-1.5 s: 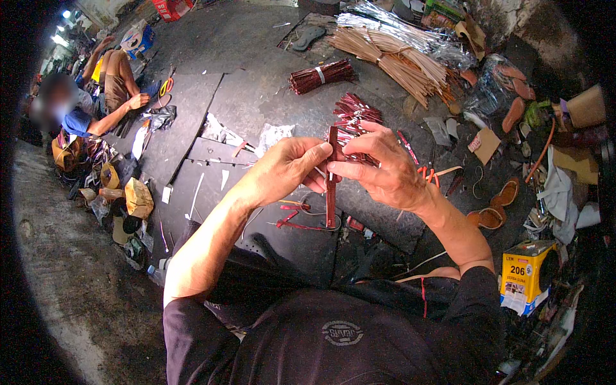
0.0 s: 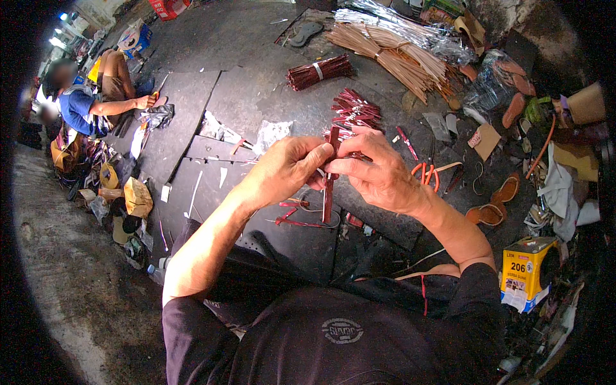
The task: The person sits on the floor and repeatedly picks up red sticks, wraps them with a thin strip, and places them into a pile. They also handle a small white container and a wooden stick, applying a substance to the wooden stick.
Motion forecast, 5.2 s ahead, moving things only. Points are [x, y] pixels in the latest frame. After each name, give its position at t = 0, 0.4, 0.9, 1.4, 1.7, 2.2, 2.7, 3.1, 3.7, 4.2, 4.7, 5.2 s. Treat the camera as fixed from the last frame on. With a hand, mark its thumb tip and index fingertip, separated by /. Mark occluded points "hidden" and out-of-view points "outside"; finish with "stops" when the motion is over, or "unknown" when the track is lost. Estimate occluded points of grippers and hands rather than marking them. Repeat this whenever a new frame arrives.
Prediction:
dark red strap with metal band: [330, 175] [326, 149] [386, 126] [411, 140] stops
dark red strap with metal band: hidden hidden hidden hidden hidden hidden [337, 136] [326, 143] [312, 134] [315, 136] [318, 138] [321, 140]
left hand: [331, 147]/[332, 163] [309, 125]/[323, 135] [320, 140]/[322, 130] [314, 149]/[316, 139] [314, 152]/[316, 143] [304, 158]/[306, 150] [308, 159]/[307, 152] [318, 144]/[314, 144] [314, 126]/[319, 129] [313, 122]/[320, 124] stops
right hand: [349, 177]/[333, 170] [353, 162]/[352, 147] [389, 125]/[391, 119] [420, 143]/[432, 142] [355, 159]/[353, 147] [348, 162]/[340, 154] [342, 145]/[341, 134] [332, 145]/[332, 126] [382, 196]/[389, 170] [377, 195]/[387, 173] [379, 189]/[389, 169] [380, 177]/[394, 175]

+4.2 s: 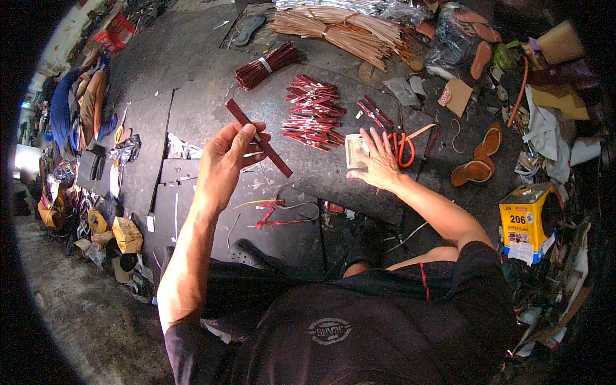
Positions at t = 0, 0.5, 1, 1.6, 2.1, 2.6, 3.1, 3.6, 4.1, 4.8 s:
dark red strap with metal band: [258, 139] [229, 155] [228, 163] [238, 181] [237, 187] [246, 189] [246, 192] [246, 193] [252, 197] [331, 113]
left hand: [251, 126]/[262, 124] [249, 123]/[264, 121] [248, 122]/[264, 120] [254, 137]/[273, 140] [253, 138]/[273, 142] [264, 144]/[278, 150] [265, 145]/[279, 154] [266, 143]/[281, 151] [275, 152]/[285, 161] [256, 138]/[258, 125]
right hand: [351, 178]/[358, 152] [352, 171]/[358, 148] [350, 159]/[365, 153] [301, 160]/[272, 156] [305, 176]/[276, 175] [304, 178]/[280, 174] [306, 171]/[280, 165] [305, 183]/[280, 185] [308, 174]/[284, 171] [332, 119]/[331, 107]

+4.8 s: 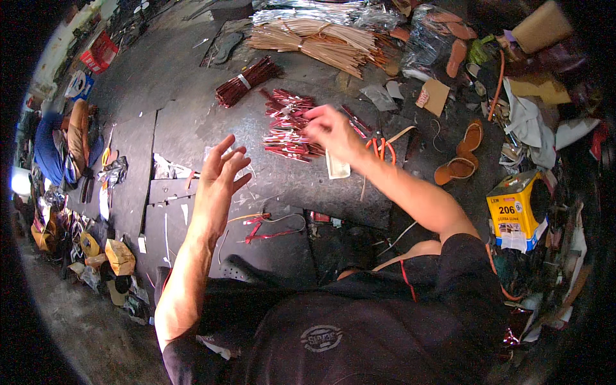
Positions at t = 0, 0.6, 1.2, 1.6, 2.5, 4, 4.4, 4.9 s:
dark red strap with metal band: [306, 123] [362, 116] [355, 116] stops
dark red strap with metal band: hidden hidden hidden [254, 148] [208, 156] [252, 173] [252, 179] [233, 160]
left hand: [236, 153]/[237, 140] [239, 170]/[240, 154] [231, 176]/[233, 164] [247, 180]/[240, 179] [201, 149]/[209, 147] [233, 153]/[255, 159] [236, 160]/[254, 167] [223, 158]/[232, 155]
right hand: [310, 129]/[308, 118] [367, 117]/[372, 107] [311, 160]/[302, 154] [276, 150]/[263, 135] [335, 143]/[342, 137] [303, 163]/[278, 160] [279, 172]/[256, 163] [253, 172]/[238, 147]

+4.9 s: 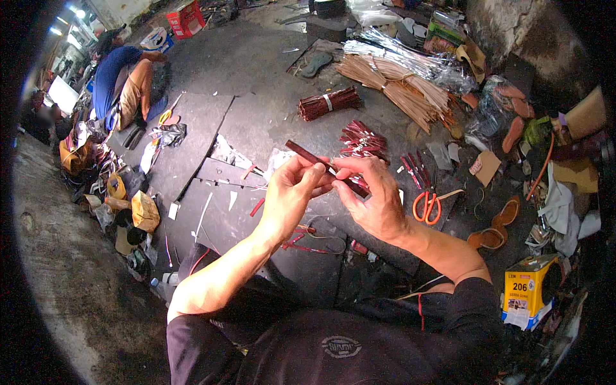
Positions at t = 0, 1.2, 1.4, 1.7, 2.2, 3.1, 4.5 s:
dark red strap with metal band: [328, 169] [319, 160] [318, 158] [316, 159] [318, 157] [324, 166] [322, 171]
left hand: [319, 164]/[324, 165] [311, 161]/[316, 158] [311, 160]/[315, 156] [310, 158]/[313, 160] [308, 152]/[316, 154] [327, 182]/[323, 157] [318, 165]/[319, 170]
right hand: [341, 186]/[342, 160] [331, 169]/[330, 150] [330, 167]/[330, 146] [329, 167]/[325, 149] [333, 166]/[341, 130] [331, 178]/[328, 146] [330, 181]/[328, 149]

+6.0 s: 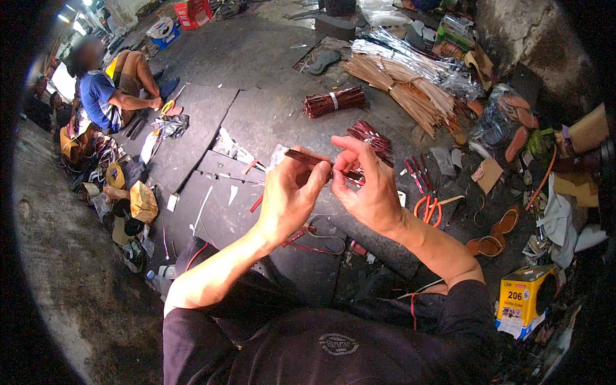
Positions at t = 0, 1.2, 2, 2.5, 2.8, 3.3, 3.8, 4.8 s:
left hand: [324, 165]/[323, 162] [333, 168]/[329, 162] [324, 157]/[328, 157] [322, 155]/[330, 159] [320, 155]/[327, 158] [326, 170]/[330, 173] [318, 160]/[327, 161] [326, 161]/[329, 165]
right hand: [336, 175]/[337, 140] [337, 172]/[332, 141] [339, 175]/[342, 141] [339, 173]/[349, 136] [339, 173]/[340, 141] [337, 180]/[336, 148] stops

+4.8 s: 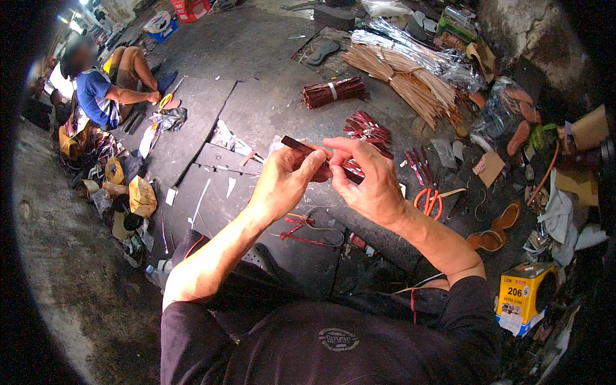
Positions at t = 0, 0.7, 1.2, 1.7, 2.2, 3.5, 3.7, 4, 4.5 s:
dark red strap with metal band: [324, 160] [325, 157] [325, 150] [325, 153] [330, 157] [322, 157] [326, 147] [314, 153] [323, 164]
left hand: [323, 152]/[328, 156] [323, 155]/[329, 156] [318, 145]/[329, 143] [322, 152]/[329, 147] [327, 158]/[331, 153] [328, 157]/[327, 152] [323, 144]/[329, 146] [306, 139]/[320, 148] [316, 147]/[327, 160]
right hand: [338, 169]/[333, 140] [338, 166]/[336, 136] [342, 161]/[347, 123] [337, 162]/[334, 135] [338, 165]/[338, 136] [336, 164]/[331, 138] [338, 160]/[337, 134] [362, 154]/[350, 142] [348, 176]/[328, 167]

